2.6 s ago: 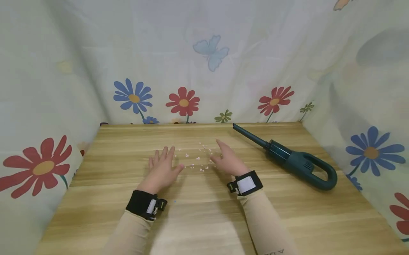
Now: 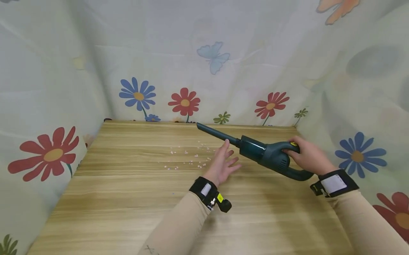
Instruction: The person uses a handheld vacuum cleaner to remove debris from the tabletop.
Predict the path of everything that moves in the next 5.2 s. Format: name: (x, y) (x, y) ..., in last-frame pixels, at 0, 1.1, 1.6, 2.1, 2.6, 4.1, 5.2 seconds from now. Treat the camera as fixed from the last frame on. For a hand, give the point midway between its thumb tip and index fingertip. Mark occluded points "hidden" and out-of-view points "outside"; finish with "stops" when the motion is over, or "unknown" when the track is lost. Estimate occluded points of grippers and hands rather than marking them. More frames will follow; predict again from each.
dark green handheld vacuum cleaner: (263, 153) (294, 179) (292, 176) (295, 177) (291, 177) (298, 177) (286, 173)
left hand: (229, 144) (263, 166) (263, 167) (264, 167) (262, 168) (272, 166) (265, 164)
right hand: (286, 148) (321, 165) (317, 166) (320, 167) (315, 166) (317, 175) (301, 167)

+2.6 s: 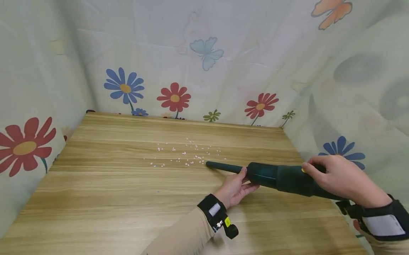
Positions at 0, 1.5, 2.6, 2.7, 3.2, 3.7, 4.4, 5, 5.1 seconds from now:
dark green handheld vacuum cleaner: (279, 178) (285, 177) (273, 174) (273, 173) (270, 172) (269, 169) (262, 166) stops
left hand: (251, 167) (260, 167) (253, 164) (253, 163) (252, 162) (252, 160) (244, 158) stops
right hand: (302, 168) (303, 177) (289, 169) (288, 168) (286, 167) (285, 167) (279, 164) stops

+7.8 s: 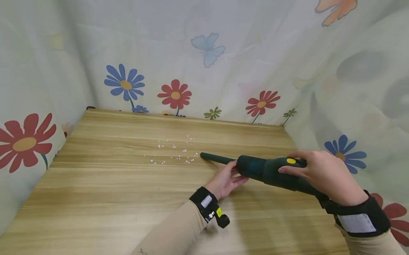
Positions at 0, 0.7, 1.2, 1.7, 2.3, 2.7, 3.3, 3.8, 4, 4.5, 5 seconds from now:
dark green handheld vacuum cleaner: (265, 170) (257, 168) (258, 169) (257, 170) (255, 170) (254, 170) (250, 168) (244, 166) (243, 166) (238, 165) (237, 165)
left hand: (242, 161) (234, 158) (234, 159) (233, 161) (231, 161) (230, 160) (226, 158) (221, 157) (220, 157) (215, 157) (214, 156)
right hand: (284, 164) (276, 161) (276, 161) (276, 161) (274, 161) (273, 162) (268, 162) (263, 160) (261, 159) (257, 159) (255, 159)

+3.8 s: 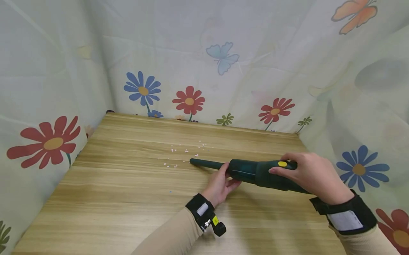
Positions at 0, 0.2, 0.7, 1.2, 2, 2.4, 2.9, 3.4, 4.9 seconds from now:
dark green handheld vacuum cleaner: (257, 173) (255, 172) (250, 171) (249, 171) (243, 169) (238, 168) (233, 167) stops
left hand: (233, 163) (232, 162) (227, 162) (226, 162) (220, 162) (216, 162) (211, 161) (211, 161) (212, 157)
right hand: (276, 167) (275, 166) (270, 166) (269, 166) (262, 162) (256, 161) (252, 161) (251, 161) (249, 158)

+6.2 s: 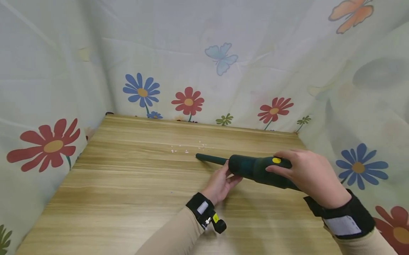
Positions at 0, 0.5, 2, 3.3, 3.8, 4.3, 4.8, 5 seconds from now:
dark green handheld vacuum cleaner: (255, 168) (253, 167) (230, 158) (224, 157) (252, 165) (259, 167) (252, 164) (251, 164)
left hand: (235, 160) (233, 159) (214, 151) (207, 151) (232, 156) (240, 158) (234, 155) (233, 155)
right hand: (272, 164) (270, 163) (248, 155) (241, 154) (270, 162) (277, 164) (270, 161) (269, 161)

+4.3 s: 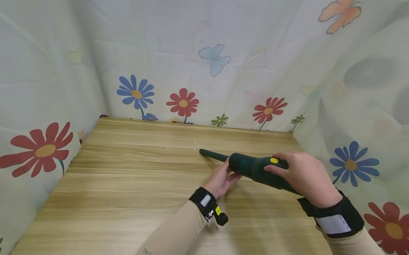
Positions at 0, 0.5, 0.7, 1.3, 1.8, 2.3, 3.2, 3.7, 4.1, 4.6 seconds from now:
dark green handheld vacuum cleaner: (253, 167) (247, 163) (245, 164) (247, 162) (242, 160) (240, 159) (255, 166) (256, 166) (253, 164) (242, 159)
left hand: (235, 158) (229, 155) (228, 155) (232, 153) (227, 151) (225, 151) (237, 157) (239, 157) (236, 155) (227, 151)
right hand: (271, 163) (264, 160) (263, 160) (264, 160) (259, 158) (257, 157) (272, 162) (272, 161) (270, 159) (258, 156)

